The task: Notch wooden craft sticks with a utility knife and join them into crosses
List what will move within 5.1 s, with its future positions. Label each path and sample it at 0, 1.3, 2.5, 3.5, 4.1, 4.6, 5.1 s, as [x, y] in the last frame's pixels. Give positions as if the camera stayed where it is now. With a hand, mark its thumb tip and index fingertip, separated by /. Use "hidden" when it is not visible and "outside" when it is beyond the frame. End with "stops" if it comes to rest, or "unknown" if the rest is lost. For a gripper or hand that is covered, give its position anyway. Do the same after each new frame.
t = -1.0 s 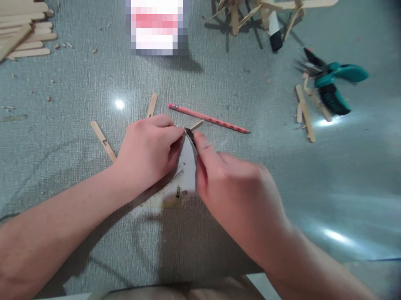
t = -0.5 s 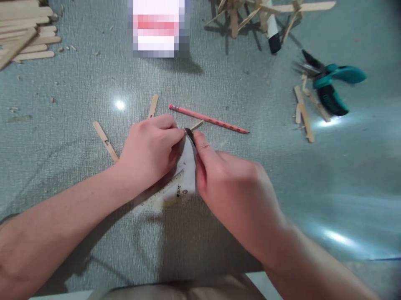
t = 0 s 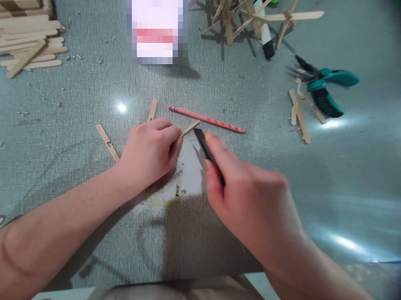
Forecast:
yellow and black utility knife: [210, 155] [317, 180] [317, 180] [264, 162] [215, 158] [216, 163] [214, 161]
wooden craft stick: [186, 132] [200, 211] [197, 207] [178, 134] stops
left hand: [178, 139]/[177, 147] [168, 220]/[177, 234] [177, 209]/[181, 206] [169, 141]/[170, 148] [170, 139]/[170, 145] stops
right hand: [213, 165]/[205, 136] [220, 215]/[216, 214] [218, 204]/[213, 203] [251, 176]/[250, 150] [224, 180]/[212, 152] [222, 179]/[209, 152] [219, 181]/[204, 157]

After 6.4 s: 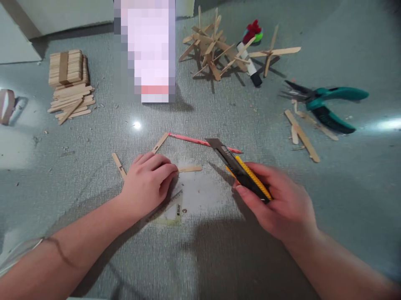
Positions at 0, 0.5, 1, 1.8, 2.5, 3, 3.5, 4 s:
yellow and black utility knife: [243, 173] [249, 165] [290, 230] [244, 189] [241, 175] [222, 171] [205, 178] [205, 181]
wooden craft stick: [182, 170] [183, 175] [183, 178] [182, 178] [181, 172] [181, 168] [183, 170] [184, 170]
left hand: [172, 171]/[176, 173] [171, 170]/[178, 172] [170, 170]/[178, 174] [167, 166]/[177, 174] [191, 182]/[187, 165] [187, 180]/[180, 170] [182, 198]/[188, 194] [187, 204]/[190, 186]
right hand: [238, 186]/[237, 170] [249, 182]/[246, 161] [243, 209]/[263, 192] [210, 175]/[199, 168] [216, 173]/[200, 171] [203, 172]/[190, 169] [198, 179]/[185, 177] [201, 179]/[188, 177]

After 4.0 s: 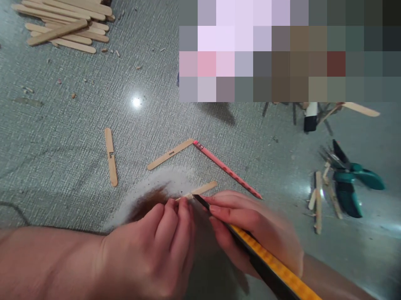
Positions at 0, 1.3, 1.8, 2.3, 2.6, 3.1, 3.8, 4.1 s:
yellow and black utility knife: [260, 258] [247, 257] [285, 262] [287, 270] [271, 261] [268, 258] [248, 256] [248, 255]
wooden craft stick: [195, 193] [197, 191] [202, 184] [193, 191] [189, 192] [190, 190] [192, 191] hidden
left hand: [187, 244]/[197, 219] [193, 234]/[201, 216] [191, 194]/[188, 195] [186, 209]/[211, 180] [183, 205]/[212, 184] [185, 205]/[213, 183] [181, 203]/[213, 183] unknown
right hand: [216, 217]/[210, 217] [214, 222]/[207, 223] [231, 217]/[230, 221] [215, 217]/[211, 221] [212, 214]/[208, 216] [212, 213]/[206, 219] [208, 216]/[201, 218] [209, 216]/[201, 222]

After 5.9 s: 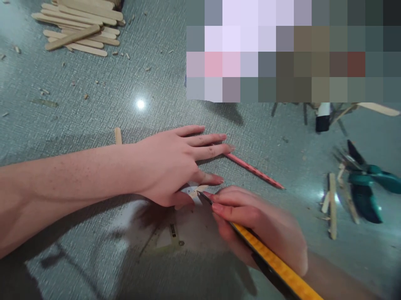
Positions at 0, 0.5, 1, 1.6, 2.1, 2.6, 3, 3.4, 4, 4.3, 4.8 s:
yellow and black utility knife: [263, 256] [259, 257] [264, 256] [273, 257] [264, 259] [257, 260] [250, 260] [257, 263] [253, 262] [250, 264] [250, 264]
right hand: [217, 210]/[212, 216] [216, 216]/[212, 220] [218, 212]/[213, 218] [220, 213]/[216, 219] [216, 214]/[216, 223] [214, 218]/[208, 220] [212, 218]/[205, 222] [213, 217]/[208, 221] [213, 218]/[208, 224] [214, 219]/[209, 227] [213, 218]/[207, 223]

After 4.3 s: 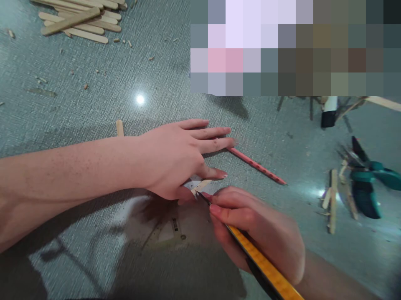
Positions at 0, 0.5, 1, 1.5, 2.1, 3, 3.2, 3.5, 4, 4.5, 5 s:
yellow and black utility knife: [254, 257] [254, 257] [259, 256] [264, 257] [256, 257] [254, 258] [255, 258] [275, 260] [310, 261] [324, 259] [349, 265]
wooden craft stick: [199, 187] [199, 186] [199, 187] [199, 187] [198, 187] [199, 187] [199, 186] [199, 187] [201, 192] [193, 200] [198, 198]
left hand: [189, 197]/[223, 177] [189, 197]/[223, 176] [189, 199]/[223, 177] [188, 197]/[224, 176] [189, 198]/[223, 176] [189, 197]/[222, 177] [187, 197]/[222, 177] [189, 200]/[227, 175] [200, 180]/[187, 185] [202, 190]/[197, 180] [208, 198]/[205, 188]
right hand: [217, 214]/[212, 221] [215, 212]/[211, 217] [215, 210]/[209, 216] [217, 211]/[212, 217] [213, 214]/[212, 219] [214, 213]/[210, 217] [214, 216]/[212, 219] [224, 218]/[220, 220] [247, 216]/[245, 211] [242, 211]/[238, 213] [251, 218]/[246, 223]

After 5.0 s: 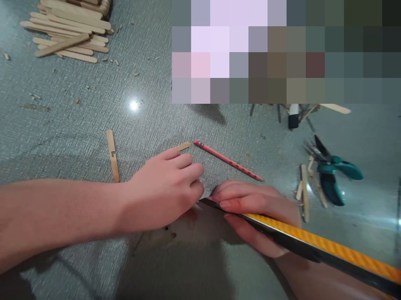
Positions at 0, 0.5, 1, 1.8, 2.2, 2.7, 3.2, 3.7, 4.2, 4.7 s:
yellow and black utility knife: [294, 242] [287, 242] [276, 240] [263, 247] [258, 247] [263, 245] [259, 246] [251, 247] [251, 247] [243, 254]
left hand: [195, 197]/[192, 188] [186, 211]/[211, 184] [182, 216]/[213, 181] [183, 213]/[211, 182] [185, 210]/[212, 183] [185, 211]/[213, 184] [186, 210]/[212, 183] [185, 207]/[211, 183] stops
right hand: [228, 212]/[221, 215] [221, 205]/[216, 204] [215, 209]/[212, 208] [212, 213]/[208, 215] [212, 214]/[210, 218] [212, 212]/[211, 215] [213, 210]/[211, 218] [210, 213]/[204, 216] [210, 215]/[204, 217] [208, 220]/[203, 224]

